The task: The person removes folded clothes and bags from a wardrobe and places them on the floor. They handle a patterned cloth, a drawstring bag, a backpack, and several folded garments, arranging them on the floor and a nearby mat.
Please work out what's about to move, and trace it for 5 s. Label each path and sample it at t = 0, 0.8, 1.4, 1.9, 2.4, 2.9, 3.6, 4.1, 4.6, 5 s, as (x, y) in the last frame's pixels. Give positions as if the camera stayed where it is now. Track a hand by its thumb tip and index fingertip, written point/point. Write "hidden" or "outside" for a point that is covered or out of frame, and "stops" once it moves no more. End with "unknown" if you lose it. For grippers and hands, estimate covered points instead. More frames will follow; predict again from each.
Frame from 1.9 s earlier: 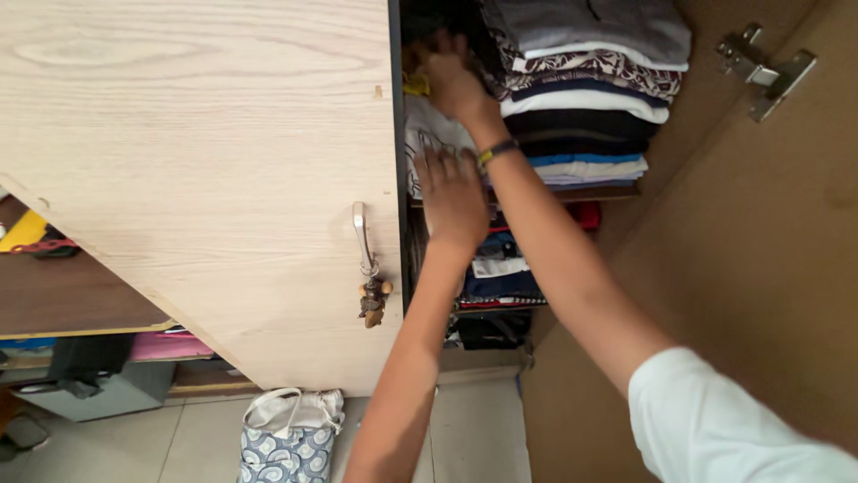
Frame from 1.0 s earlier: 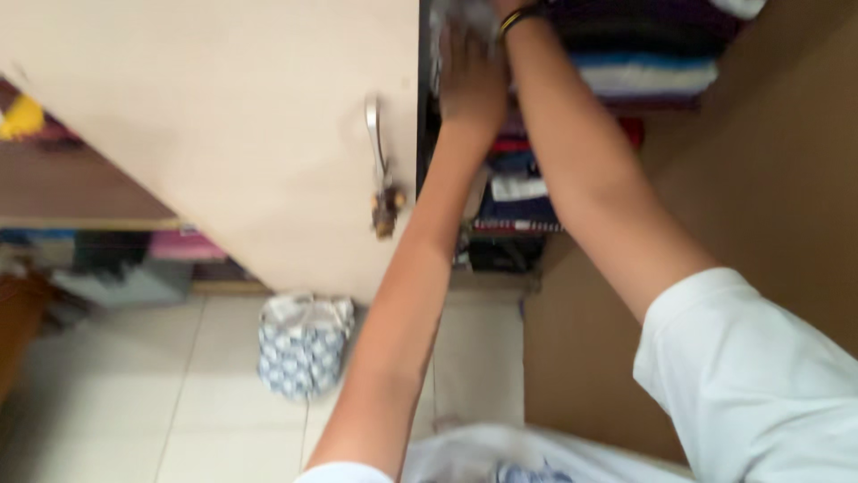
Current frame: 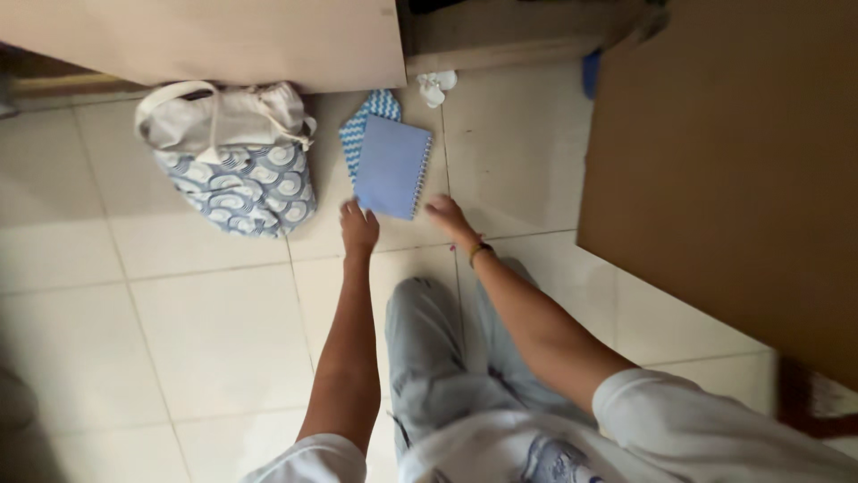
blue spiral notebook: (391, 166) (426, 200) hidden hidden hidden hidden hidden hidden hidden hidden
blue and white zigzag cloth: (365, 127) (365, 127) (365, 127) (365, 127) (365, 127) (365, 127) (365, 127) (365, 127) (312, 188) (340, 281)
left hand: (370, 213)/(357, 201) (311, 198)/(386, 168) unknown
right hand: (422, 203)/(422, 204) (500, 265)/(513, 273) unknown

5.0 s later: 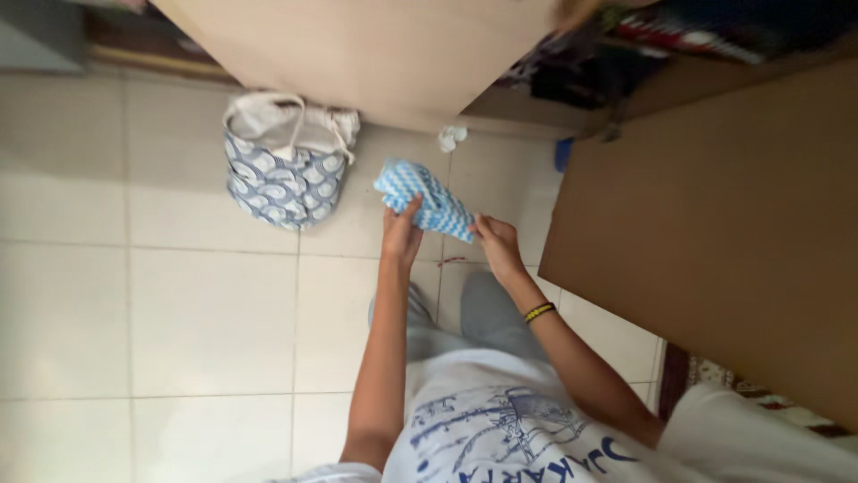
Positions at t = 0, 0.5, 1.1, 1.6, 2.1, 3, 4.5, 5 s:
blue and white zigzag cloth: (425, 200) (517, 244) (602, 275) (610, 267) (697, 276) outside hidden hidden
left hand: (418, 201)/(415, 190) (482, 245)/(491, 208) (519, 250)/(552, 207) (548, 264)/(554, 234) (606, 290)/(597, 270) unknown
right hand: (475, 217)/(467, 224) (538, 229)/(540, 215) (689, 239)/(685, 241) (708, 246)/(740, 203) (801, 242)/(816, 232) unknown

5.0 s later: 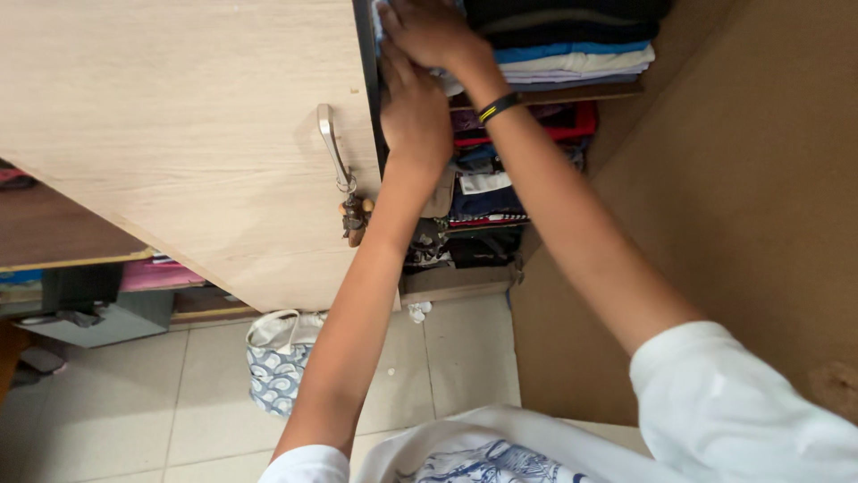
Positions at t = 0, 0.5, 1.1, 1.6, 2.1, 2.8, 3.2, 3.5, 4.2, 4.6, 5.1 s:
white bow hair clip: (420, 310) (420, 310) (420, 310) (357, 241) (346, 259) (351, 335) (347, 332) (353, 331) (303, 373) (198, 342) (79, 180)
small red and pink band: (438, 384) (438, 384) (438, 384) (438, 384) (438, 384) (410, 377) (420, 358) (417, 323) (324, 348) (288, 314) hidden
left hand: (432, 104)/(409, 66) (383, 269)/(380, 262) (351, 337)/(354, 333) (330, 309)/(324, 298) (327, 304)/(325, 302) (346, 335)/(331, 329) (345, 333)/(345, 330) (350, 333)/(350, 331) (311, 367)/(303, 365) (204, 331)/(194, 335) (84, 200)/(52, 193)

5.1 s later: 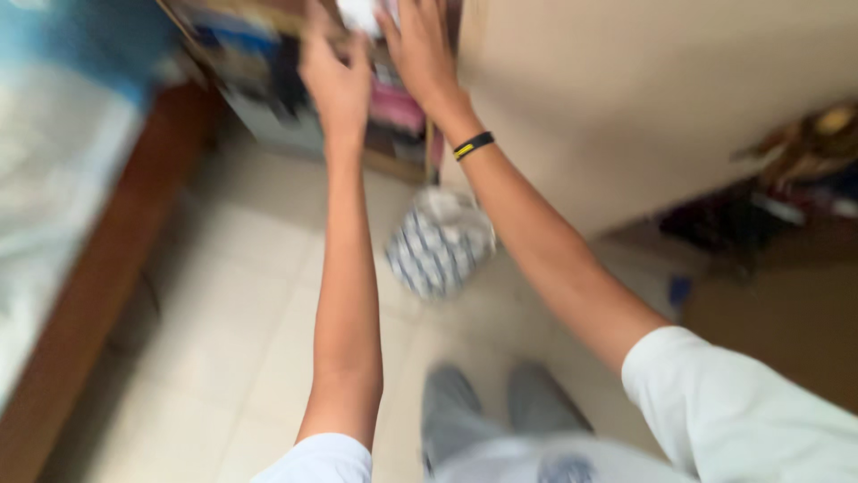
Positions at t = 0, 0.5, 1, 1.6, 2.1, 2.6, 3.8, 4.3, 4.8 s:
blue and white patterned drawstring bag: (440, 241) (434, 221) (428, 219) (451, 229) (472, 260) (507, 258) (525, 273) stops
left hand: (360, 47)/(330, 21) (433, 230)/(419, 228) (404, 240)/(393, 242) (393, 254)/(404, 245) (437, 283)/(428, 289) (526, 302)/(503, 302) (428, 278)/(431, 271) (532, 244)/(529, 243) (521, 276)/(519, 262)
right hand: (394, 37)/(402, 28) (462, 229)/(474, 202) (452, 254)/(457, 248) (517, 229)/(499, 230) (509, 262)/(513, 234) (543, 237)/(537, 250) (634, 226)/(622, 227) (527, 260)/(529, 250) (533, 272)/(528, 264)

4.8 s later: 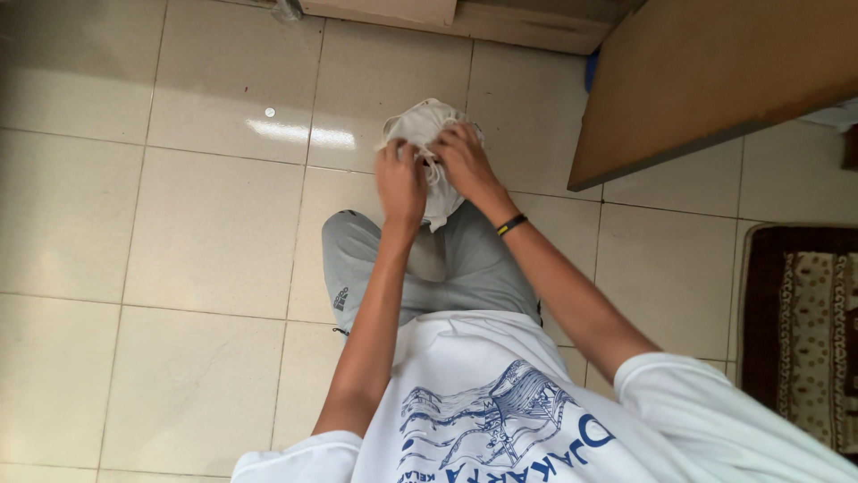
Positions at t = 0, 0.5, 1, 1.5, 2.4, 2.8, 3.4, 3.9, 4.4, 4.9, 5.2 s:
blue and white patterned drawstring bag: (432, 161) (439, 174) (432, 183) (439, 186) (585, 81) hidden hidden hidden hidden hidden hidden
left hand: (423, 164)/(416, 147) (418, 184)/(420, 175) (437, 187)/(439, 184) (402, 183)/(385, 180) (477, 173)/(482, 157) unknown
right hand: (440, 155)/(433, 147) (429, 188)/(446, 192) (455, 197)/(458, 171) (440, 217)/(448, 194) (601, 224)/(678, 157) unknown

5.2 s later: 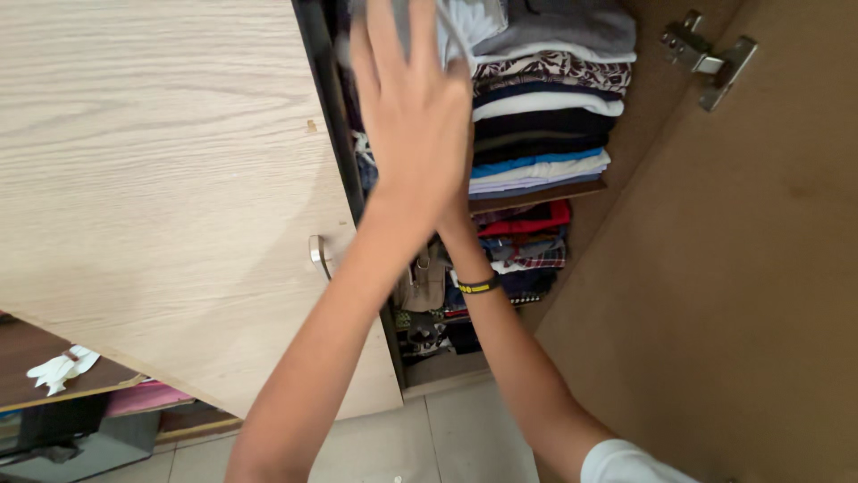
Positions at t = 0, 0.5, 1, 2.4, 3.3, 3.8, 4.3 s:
blue and white patterned drawstring bag: (429, 34) (432, 56) (411, 30) (403, 24) (398, 39) (401, 52) (390, 100)
left hand: (452, 73)/(441, 65) (487, 64)/(464, 8) (413, 69)/(391, 44) (443, 78)/(337, 52) (416, 129)/(349, 83) (418, 144)/(379, 96) (435, 179)/(383, 126)
right hand: (400, 122)/(426, 83) (425, 104)/(433, 81) (413, 101)/(417, 56) (560, 16)/outside outside outside unknown

